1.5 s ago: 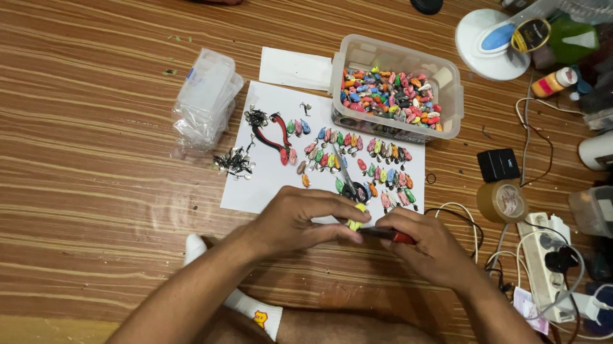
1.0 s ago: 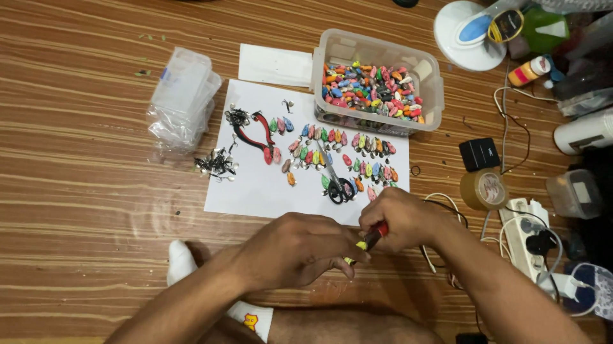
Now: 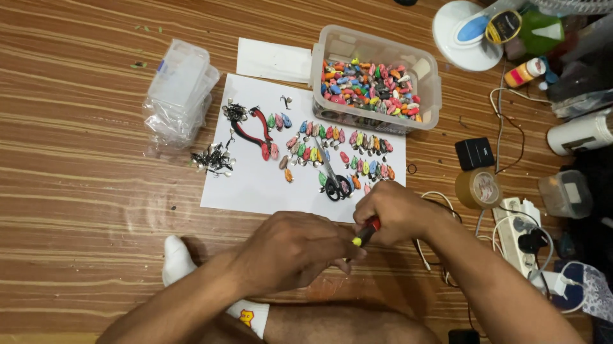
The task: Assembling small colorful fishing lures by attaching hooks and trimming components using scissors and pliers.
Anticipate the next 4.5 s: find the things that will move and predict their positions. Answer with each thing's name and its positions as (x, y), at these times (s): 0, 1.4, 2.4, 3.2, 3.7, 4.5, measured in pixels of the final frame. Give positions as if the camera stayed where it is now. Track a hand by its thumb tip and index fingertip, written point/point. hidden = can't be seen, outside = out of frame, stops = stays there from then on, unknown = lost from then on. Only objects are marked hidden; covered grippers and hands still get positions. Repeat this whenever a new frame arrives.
yellow fishing lure: (355, 245) (343, 217) (333, 202) (340, 206) stops
red-handled long-nose pliers: (372, 226) (397, 234) (379, 223) (383, 221) (385, 220) (393, 231)
left hand: (332, 256)/(356, 251) (344, 233)/(346, 218) (334, 214)/(340, 192) (338, 215)/(347, 196) stops
right hand: (372, 231)/(372, 236) (394, 242)/(407, 235) (341, 211)/(342, 206) (349, 208)/(349, 209) (351, 215)/(350, 211) (347, 220)/(353, 211)

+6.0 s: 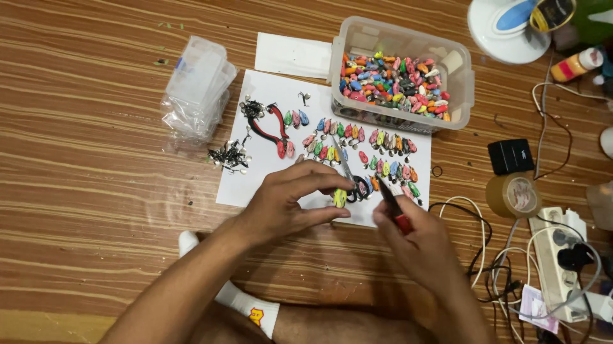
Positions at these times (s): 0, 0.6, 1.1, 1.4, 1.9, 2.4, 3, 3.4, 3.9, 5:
yellow fishing lure: (340, 198) (346, 202) (348, 206) (348, 207) (339, 204) (341, 184) (355, 217) (354, 218) (354, 221) (343, 204)
red-handled long-nose pliers: (397, 215) (412, 226) (412, 228) (413, 227) (409, 211) (393, 205) (402, 246) (404, 245) (402, 255) (396, 217)
left hand: (342, 218)/(350, 189) (346, 221)/(354, 203) (346, 224)/(354, 210) (346, 221)/(353, 210) (342, 215)/(340, 208) (332, 189)/(344, 177) (345, 226)/(358, 209) (347, 229)/(359, 214) (345, 224)/(361, 209) (335, 216)/(358, 200)
right hand: (377, 216)/(374, 220) (417, 240)/(406, 213) (416, 239)/(408, 216) (416, 236)/(426, 230) (415, 192)/(429, 193) (371, 205)/(374, 198) (363, 230)/(372, 214) (358, 236)/(372, 218) (353, 244)/(374, 237) (378, 223)/(370, 214)

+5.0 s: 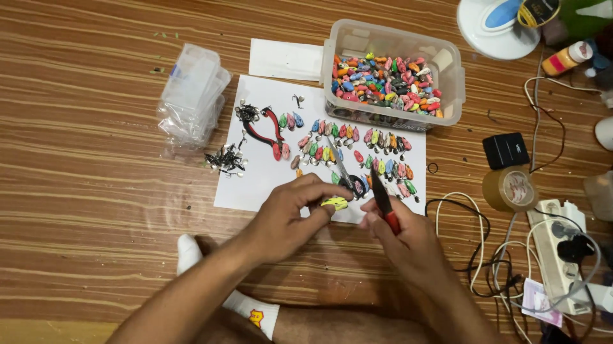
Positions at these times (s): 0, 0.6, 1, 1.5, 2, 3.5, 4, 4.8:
yellow fishing lure: (335, 203) (346, 209) (348, 214) (345, 220) (337, 225) (351, 221) (354, 220) (341, 202)
red-handled long-nose pliers: (388, 214) (397, 231) (397, 234) (400, 236) (398, 228) (401, 241) (400, 245) (371, 234)
left hand: (328, 214)/(349, 198) (340, 221)/(352, 204) (339, 228)/(356, 209) (338, 237)/(358, 221) (333, 234)/(346, 224) (343, 229)/(355, 215) (342, 226)/(358, 211) (340, 207)/(340, 192)
right hand: (371, 220)/(363, 212) (387, 236)/(381, 225) (385, 239)/(380, 235) (386, 239)/(390, 244) (390, 238)/(396, 232) (358, 237)/(364, 222) (358, 240)/(370, 223) (339, 220)/(345, 196)

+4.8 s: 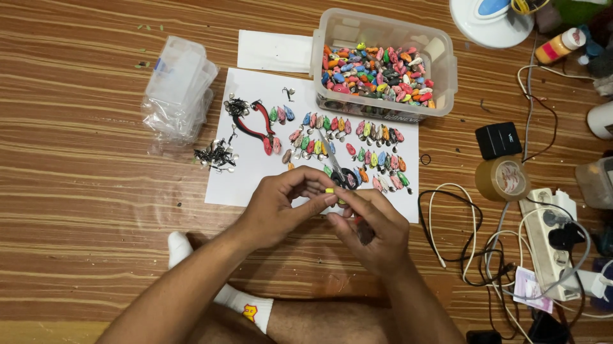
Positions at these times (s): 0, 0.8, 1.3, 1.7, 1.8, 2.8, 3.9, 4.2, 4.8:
yellow fishing lure: (334, 196) (340, 193) (324, 187) (348, 176) (359, 181) (395, 160) (347, 180) (351, 185) (350, 191)
red-handled long-nose pliers: (364, 227) (373, 223) (379, 214) (450, 210) (470, 208) (439, 187) (438, 190) (442, 185) (456, 189)
left hand: (332, 201)/(333, 186) (330, 197)/(338, 182) (313, 193)/(321, 179) (348, 196)/(347, 169) (358, 200)/(359, 171) (397, 179)/(397, 144) (345, 201)/(344, 163) (347, 205)/(350, 169) (348, 209)/(351, 180)
right hand: (333, 214)/(338, 190) (345, 210)/(350, 190) (357, 208)/(364, 192) (429, 190)/(426, 184) (448, 190)/(444, 186) (418, 173)/(416, 171) (417, 184)/(409, 174) (423, 180)/(413, 174) (435, 184)/(423, 177)

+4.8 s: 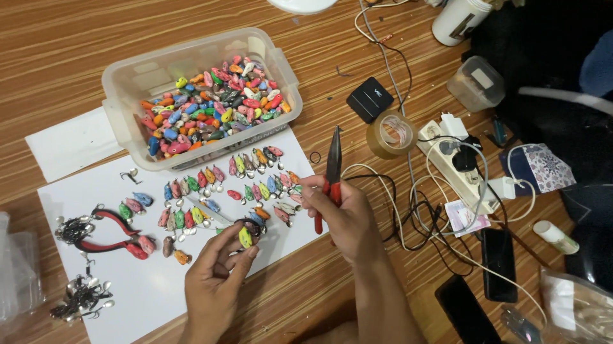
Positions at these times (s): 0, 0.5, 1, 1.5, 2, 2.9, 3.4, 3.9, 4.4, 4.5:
yellow fishing lure: (245, 238) (267, 217) (336, 178) (341, 180) (202, 264) (142, 318) (154, 320) (146, 326) stops
red-handled long-nose pliers: (331, 184) (333, 182) (380, 179) (384, 180) (255, 217) (233, 287) (238, 288) (235, 291) stops
left hand: (253, 257)/(241, 226) (272, 235)/(264, 203) (343, 195)/(340, 163) (348, 198)/(346, 165) (217, 279)/(207, 247) (156, 339)/(143, 317) (157, 337)/(155, 317) outside/(149, 329) outside/(145, 330) outside/(145, 331)
right hand: (309, 192)/(300, 187) (311, 195)/(305, 186) (348, 187)/(346, 181) (350, 188)/(349, 182) (251, 236)/(239, 216) (260, 285)/(227, 273) (265, 288)/(236, 277) (259, 292)/(231, 279) (242, 283)/(234, 275) (238, 282)/(234, 276)

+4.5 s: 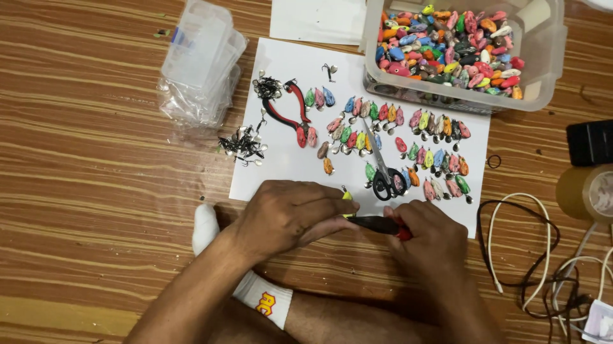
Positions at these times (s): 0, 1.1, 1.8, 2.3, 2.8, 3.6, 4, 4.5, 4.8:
yellow fishing lure: (347, 204) (376, 189) (380, 194) (383, 193) (389, 196) (387, 199) (386, 199) (386, 201) (382, 197)
red-handled long-nose pliers: (397, 228) (339, 192) (355, 206) stops
left hand: (347, 222)/(348, 206) (374, 199)/(380, 181) (379, 205)/(383, 191) (378, 206)/(388, 192) (380, 210)/(385, 185) (378, 208)/(382, 193) (375, 207)/(384, 189) (375, 206)/(388, 186) (372, 202)/(386, 181)
right hand: (391, 221)/(393, 214) (343, 208)/(353, 194) (388, 211)/(390, 194) (389, 210)/(394, 193) (391, 215)/(400, 183) (387, 213)/(399, 193) (383, 218)/(403, 209) (382, 218)/(403, 207) (377, 214)/(400, 199)

